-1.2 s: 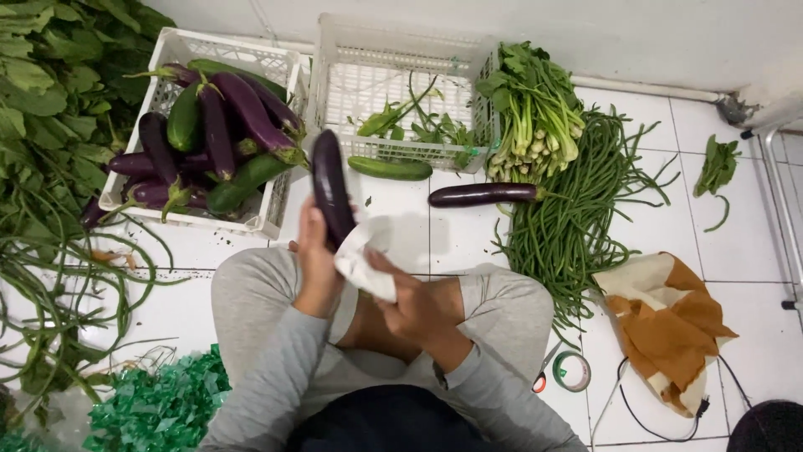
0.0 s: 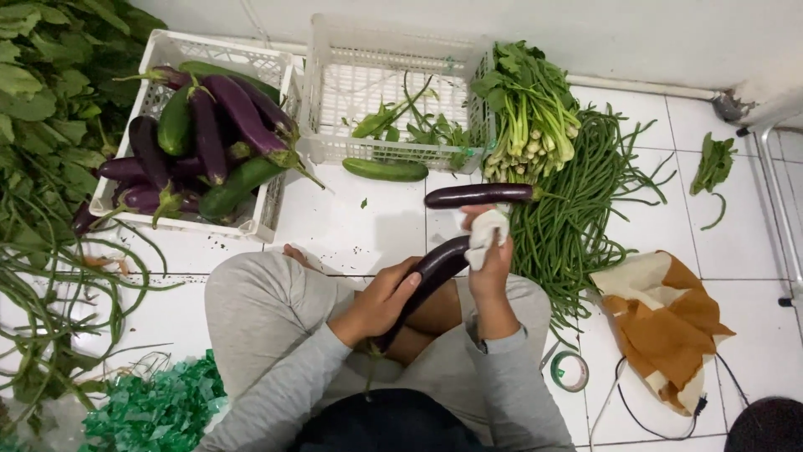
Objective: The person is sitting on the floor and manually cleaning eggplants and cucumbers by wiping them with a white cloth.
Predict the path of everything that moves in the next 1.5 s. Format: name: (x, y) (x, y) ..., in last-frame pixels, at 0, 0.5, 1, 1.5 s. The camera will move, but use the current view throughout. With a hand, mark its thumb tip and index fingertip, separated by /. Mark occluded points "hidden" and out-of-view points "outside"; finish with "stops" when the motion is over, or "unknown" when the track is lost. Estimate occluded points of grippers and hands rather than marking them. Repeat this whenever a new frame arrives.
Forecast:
long purple eggplant: (417, 288) (406, 304) (367, 247) (379, 254)
white cloth: (486, 236) (468, 261) (386, 270) (411, 267)
left hand: (416, 267)/(439, 266) (412, 285)/(430, 283) (337, 245)/(356, 217) (348, 244)/(360, 211)
right hand: (497, 222)/(470, 213) (468, 244)/(445, 251) (384, 279)/(386, 296) (410, 272)/(407, 307)

